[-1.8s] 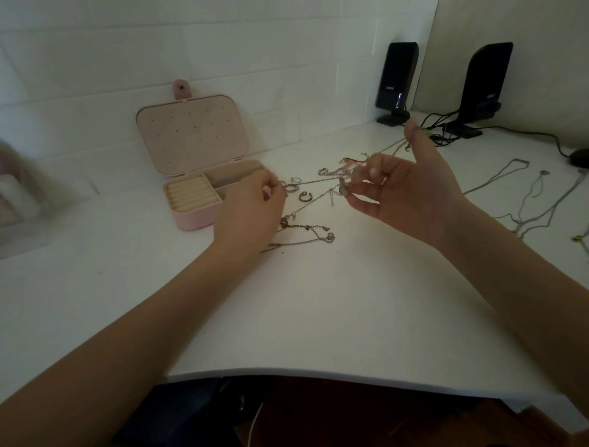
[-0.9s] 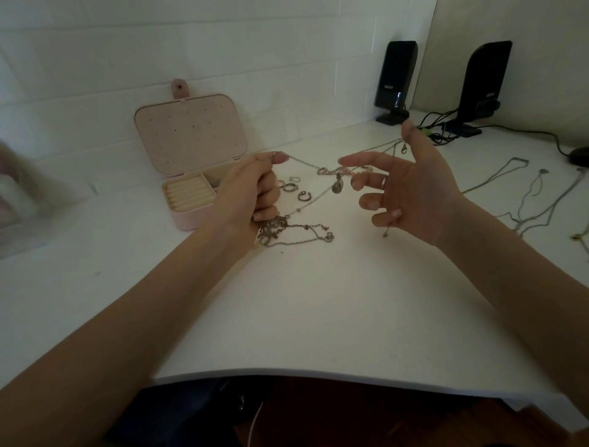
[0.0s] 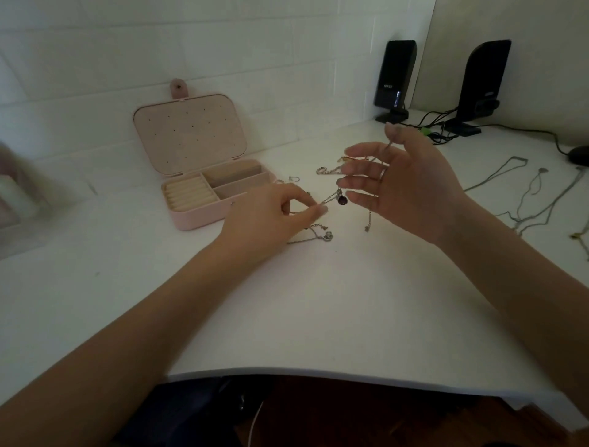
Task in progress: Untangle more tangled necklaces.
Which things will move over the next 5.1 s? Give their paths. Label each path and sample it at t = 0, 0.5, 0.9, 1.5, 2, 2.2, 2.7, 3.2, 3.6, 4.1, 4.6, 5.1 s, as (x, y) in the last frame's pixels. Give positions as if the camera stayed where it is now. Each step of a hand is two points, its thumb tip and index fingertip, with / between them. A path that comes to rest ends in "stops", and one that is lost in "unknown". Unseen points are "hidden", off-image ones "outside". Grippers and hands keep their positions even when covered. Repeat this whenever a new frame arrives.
tangled necklaces with oval pendant: (327, 203) (316, 202) (321, 211) (327, 211) (326, 216) (326, 218) (326, 218) (320, 221) (320, 219) (316, 219) (308, 220) (318, 207)
left hand: (324, 201)/(316, 209) (293, 173)/(299, 189) (296, 177)/(306, 191) (331, 198)/(319, 222) (331, 203)/(327, 208) (334, 209)/(326, 213) (337, 215)/(325, 203) (316, 191)/(317, 179) (306, 199)/(313, 158) (320, 194)/(325, 179) (317, 193)/(314, 204) (305, 188)/(314, 198)
right hand: (375, 132)/(345, 156) (346, 175)/(337, 179) (325, 198)/(323, 210) (342, 173)/(348, 189) (329, 179)/(336, 198) (333, 172)/(338, 192) (334, 170)/(329, 188) (313, 190)/(322, 198) (325, 197)/(330, 205) (336, 180)/(337, 185) (356, 146)/(351, 158) (432, 131)/(417, 139)

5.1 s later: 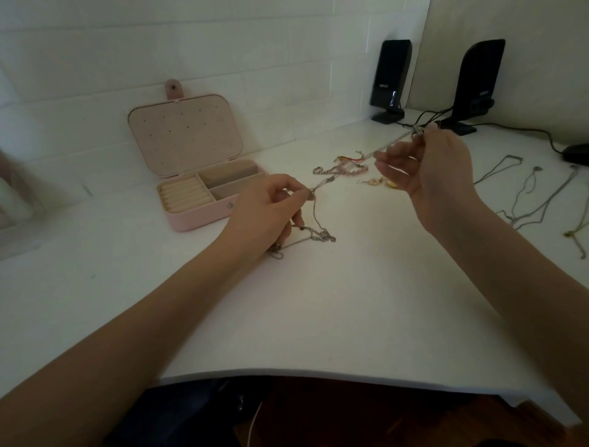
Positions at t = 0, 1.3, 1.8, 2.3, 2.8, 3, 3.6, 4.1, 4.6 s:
tangled necklaces with oval pendant: (315, 207) (324, 208) (314, 215) (319, 219) (312, 224) (314, 222) (312, 223) stops
left hand: (301, 188)/(310, 199) (304, 174)/(312, 178) (300, 180)/(305, 181) (301, 182)/(309, 181) (300, 187)/(306, 186) (300, 187)/(304, 187) (294, 178)/(306, 172) stops
right hand: (427, 130)/(412, 138) (361, 145)/(358, 156) (323, 207)/(326, 203) (320, 196)/(328, 197) (326, 188)/(324, 198) (325, 194)/(331, 202) (319, 208)/(308, 214) (319, 209)/(315, 213) (323, 201)/(322, 206)

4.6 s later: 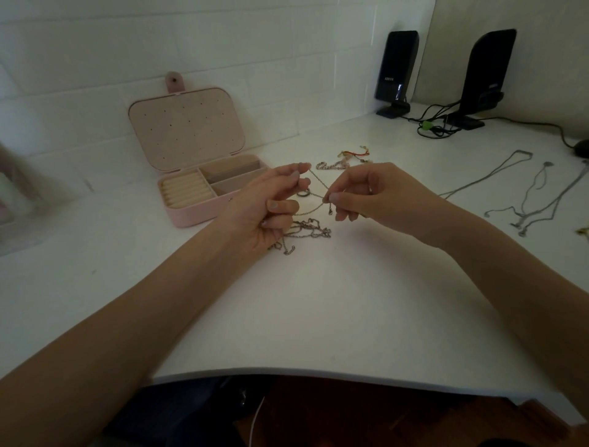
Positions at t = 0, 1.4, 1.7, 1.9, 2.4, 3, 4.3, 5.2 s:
tangled necklaces with oval pendant: (313, 217) (322, 221) (324, 222) (323, 221) (326, 220) (324, 225) stops
left hand: (296, 175)/(306, 170) (327, 191)/(323, 203) (324, 188)/(322, 200) (323, 189)/(319, 199) (324, 193)/(324, 187) (319, 200)/(318, 201) (318, 196)/(320, 201) (319, 197)/(316, 205)

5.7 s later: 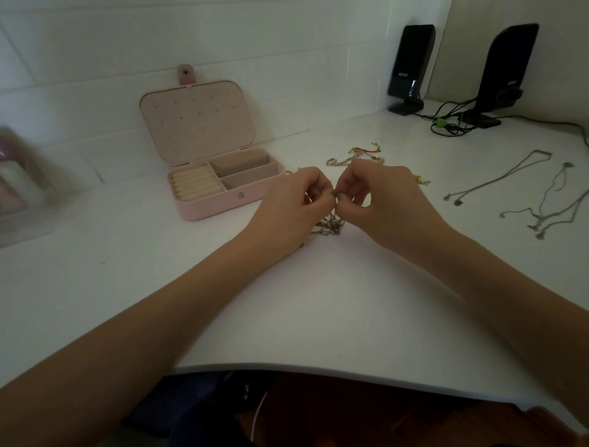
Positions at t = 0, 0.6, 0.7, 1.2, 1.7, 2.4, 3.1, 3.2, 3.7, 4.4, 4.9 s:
left hand: (330, 192)/(331, 199) (328, 185)/(329, 196) (329, 185)/(329, 197) (332, 190)/(332, 198) (334, 187)/(335, 197) (331, 191)/(332, 194) (316, 193)/(330, 192) (317, 191)/(331, 190) (339, 191)/(348, 201) (330, 192)/(329, 201) (334, 194)/(331, 199)
right hand: (338, 196)/(337, 194) (340, 190)/(336, 190) (341, 190)/(337, 193) (336, 191)/(339, 195) (342, 189)/(343, 194) (335, 190)/(339, 195) (336, 181)/(338, 188) (337, 179)/(338, 186) (351, 165)/(348, 168) (332, 190)/(331, 192) (337, 196)/(339, 198)

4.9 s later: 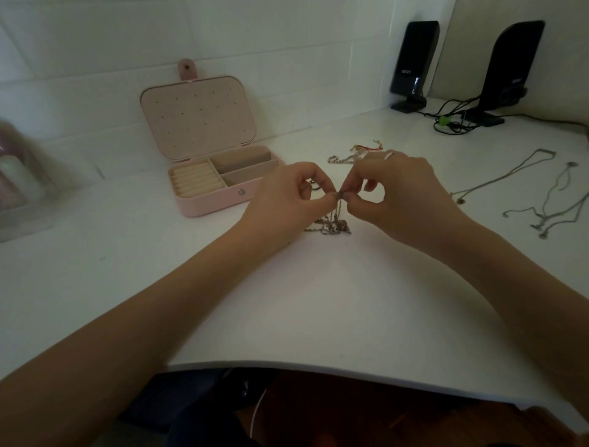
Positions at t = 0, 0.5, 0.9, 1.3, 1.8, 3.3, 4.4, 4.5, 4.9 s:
tangled necklaces with oval pendant: (335, 220) (334, 220) (334, 220) (333, 223) (338, 206) (341, 198) (347, 193) (349, 193) (346, 211)
left hand: (336, 192)/(332, 196) (332, 192)/(330, 198) (332, 189)/(330, 198) (333, 191)/(326, 197) (327, 191)/(321, 202) (309, 187)/(334, 192) (307, 192)/(328, 201) (319, 194)/(332, 207) (346, 180)/(346, 170)
right hand: (339, 193)/(340, 195) (343, 194)/(343, 197) (333, 188)/(336, 193) (337, 182)/(335, 189) (343, 172)/(345, 176) (362, 153)/(342, 157) (377, 136)/(375, 164) (376, 132)/(375, 160) (364, 141)/(346, 156)

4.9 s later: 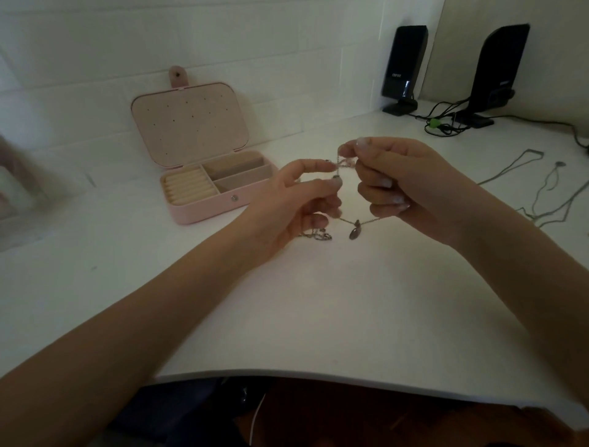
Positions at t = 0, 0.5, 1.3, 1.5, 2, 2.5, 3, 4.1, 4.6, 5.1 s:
tangled necklaces with oval pendant: (339, 216) (336, 204) (335, 214) (335, 206) (328, 215) (330, 218) (331, 222) (327, 220) stops
left hand: (338, 185)/(338, 175) (333, 170)/(355, 175) (339, 197)/(348, 193) (335, 192)/(350, 176) (326, 185)/(338, 170) (323, 198)/(332, 175) (323, 195)/(334, 194) (326, 201)/(324, 203) (326, 203)/(324, 204) (322, 195)/(324, 196)
right hand: (354, 146)/(337, 161) (351, 182)/(319, 171) (347, 180)/(356, 174) (375, 191)/(361, 180) (330, 183)/(330, 180) (333, 193)/(332, 195) (335, 192)/(336, 199) (330, 192)/(329, 199) (329, 198)/(327, 208) (322, 191)/(322, 202)

